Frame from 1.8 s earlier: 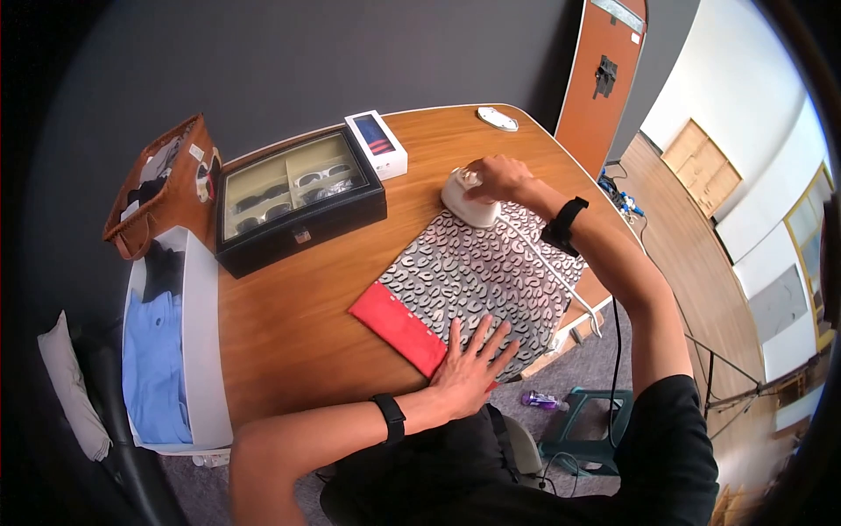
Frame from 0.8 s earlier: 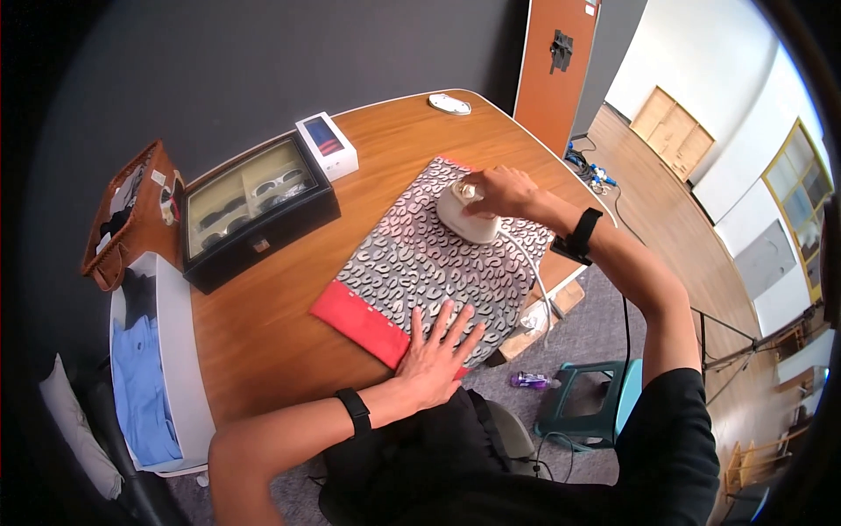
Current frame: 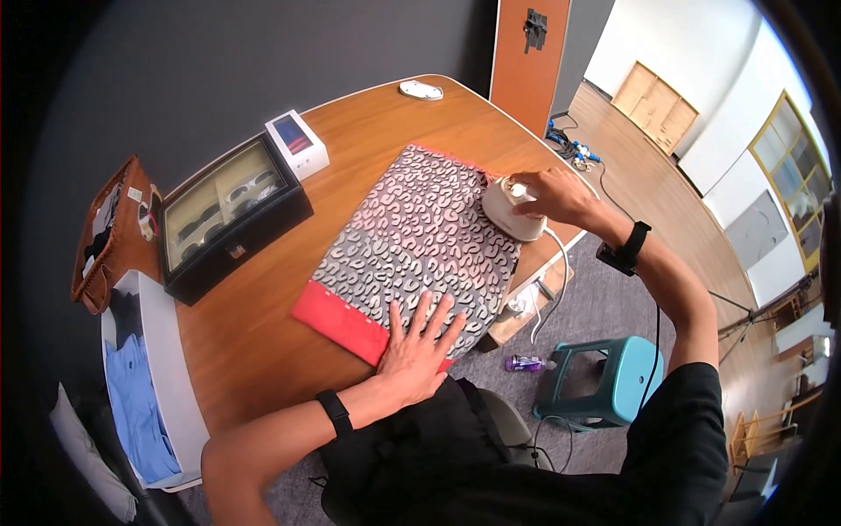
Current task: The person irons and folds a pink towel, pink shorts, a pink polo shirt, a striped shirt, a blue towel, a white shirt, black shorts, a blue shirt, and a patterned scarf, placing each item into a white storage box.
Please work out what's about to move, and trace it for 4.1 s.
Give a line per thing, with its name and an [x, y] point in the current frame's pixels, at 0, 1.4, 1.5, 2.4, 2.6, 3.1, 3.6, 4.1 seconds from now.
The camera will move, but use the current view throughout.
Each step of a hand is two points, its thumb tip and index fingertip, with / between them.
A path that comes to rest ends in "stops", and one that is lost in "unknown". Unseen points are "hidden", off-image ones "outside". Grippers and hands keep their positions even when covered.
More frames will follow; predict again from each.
leopard-print scarf with red border: hidden [426, 264] [428, 265] [422, 308] [425, 307] [429, 294] [417, 267] [416, 273]
small white corded iron: [514, 208] [563, 173] stops
right hand: [520, 212]/[517, 180] [555, 159]/[566, 132] [532, 174]/[537, 152] [507, 372]/[476, 357] [510, 379]/[482, 351] [502, 250]/[484, 249] [465, 220]/[466, 224] [460, 215]/[463, 223]

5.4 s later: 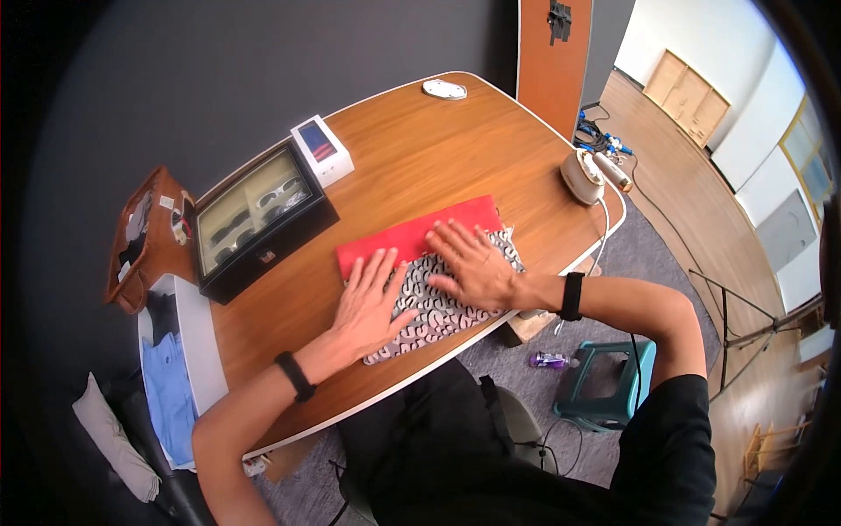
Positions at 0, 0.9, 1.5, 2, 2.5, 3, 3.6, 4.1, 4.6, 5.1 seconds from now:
leopard-print scarf with red border: [431, 276] [427, 274] [433, 269] [449, 236] [437, 246] [434, 245] [443, 241] [447, 240] [438, 241] [449, 237]
small white corded iron: [586, 176] [586, 176] [586, 176] [583, 178] [538, 208] [467, 267] [512, 232] [548, 186] [457, 244] [493, 169]
left hand: [411, 312]/[400, 262] [332, 262]/[328, 241] [437, 364]/[431, 310] [478, 336]/[475, 291] [466, 331]/[467, 296] [459, 343]/[455, 317] stops
right hand: [431, 282]/[433, 234] [491, 268]/[471, 238] [518, 258]/[528, 226] [591, 177]/[600, 162] [565, 218]/[559, 187] [497, 277]/[487, 239] [527, 227]/[532, 209] [560, 178]/[559, 169] [474, 236]/[463, 213] [501, 158]/[496, 147]

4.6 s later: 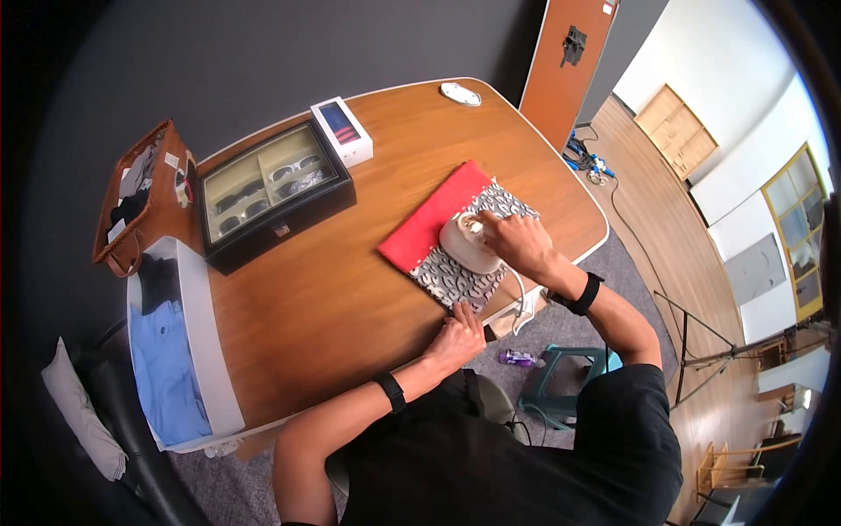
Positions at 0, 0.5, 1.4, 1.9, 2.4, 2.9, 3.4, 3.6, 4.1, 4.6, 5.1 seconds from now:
leopard-print scarf with red border: [453, 237] [464, 234] [457, 250] [461, 241] [468, 242] [472, 260] [467, 256] [460, 251] [492, 267] [486, 248] [473, 253]
small white corded iron: [472, 242] [509, 180] [454, 202] [487, 162] [545, 193] [486, 211] [562, 202] [574, 214] [592, 233] [554, 202] [484, 198]
left hand: [467, 328]/[463, 313] [466, 327]/[464, 311] [425, 289]/[426, 282] [421, 292]/[428, 281] [401, 278]/[428, 259] [425, 327]/[445, 296] [445, 325]/[452, 302] [496, 315]/[491, 293] [470, 272]/[481, 234] [480, 292]/[469, 246] [475, 328]/[479, 272]
right hand: [491, 238]/[483, 216] [520, 173]/[515, 162] [469, 193]/[460, 182] [498, 147]/[496, 142] [562, 196]/[561, 172] [497, 201]/[490, 190] [576, 199]/[573, 185] [590, 212]/[591, 194] [607, 239]/[608, 219] [566, 203]/[561, 184] [493, 188]/[490, 180]

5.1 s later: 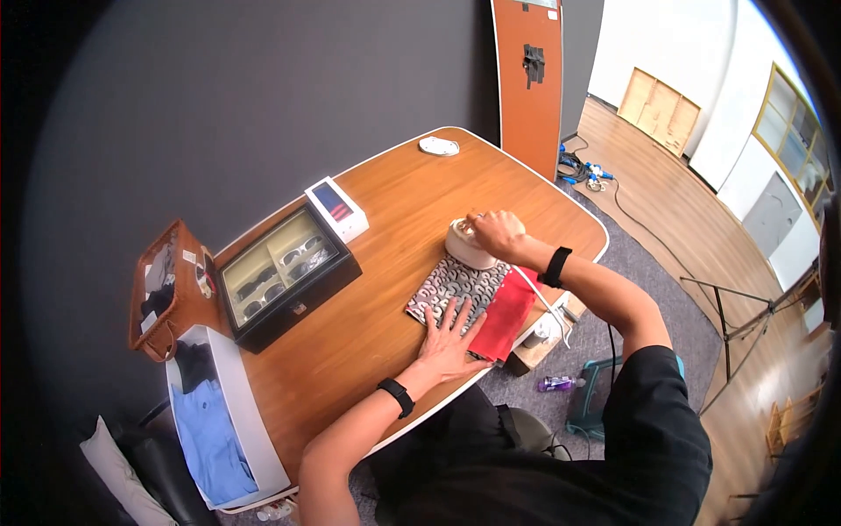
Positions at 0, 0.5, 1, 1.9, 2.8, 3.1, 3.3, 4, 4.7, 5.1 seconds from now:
leopard-print scarf with red border: [473, 296] [478, 292] [483, 289] [468, 315] [474, 337] [473, 314] [471, 315] [468, 308] [454, 312] [434, 334]
small white corded iron: [472, 243] [512, 213] [548, 234] [566, 221] stops
right hand: [479, 232]/[476, 224] [519, 206]/[515, 197] [557, 227]/[558, 217] [531, 340]/[498, 321] [530, 363]/[504, 349] [512, 307]/[503, 306] [500, 302]/[500, 302] [461, 311]/[459, 290] [478, 309]/[481, 280] [470, 319]/[464, 289]

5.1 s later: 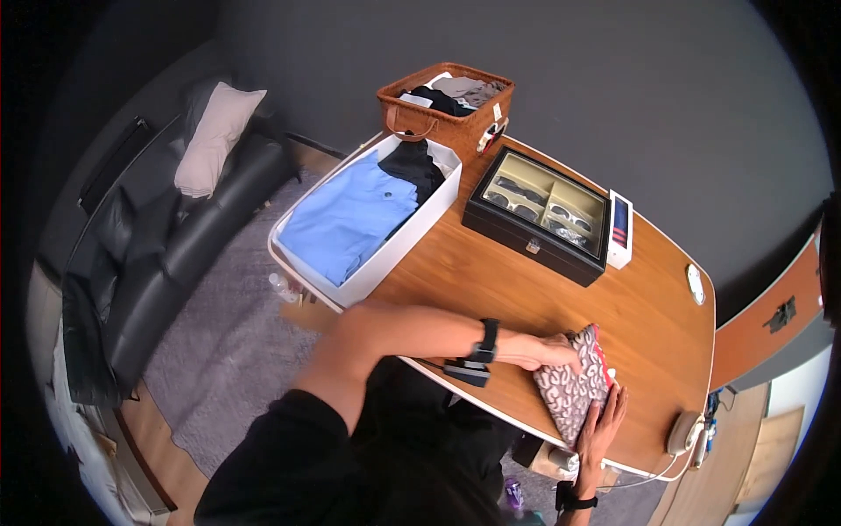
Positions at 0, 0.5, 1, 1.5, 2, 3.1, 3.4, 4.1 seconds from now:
leopard-print scarf with red border: [574, 383] [437, 124] [413, 170] [401, 173] [404, 189] [410, 176] [409, 177] [413, 184]
left hand: [581, 372]/[577, 373] [431, 130]/[425, 130] [365, 191]/[393, 176] [363, 187]/[376, 178] [414, 159]/[406, 138] [403, 131]/[396, 132] [407, 146]/[406, 130] [437, 173]/[431, 146]
right hand: [596, 405]/[618, 386] [576, 387]/[593, 372] [571, 386]/[585, 372] [569, 387]/[580, 374] stops

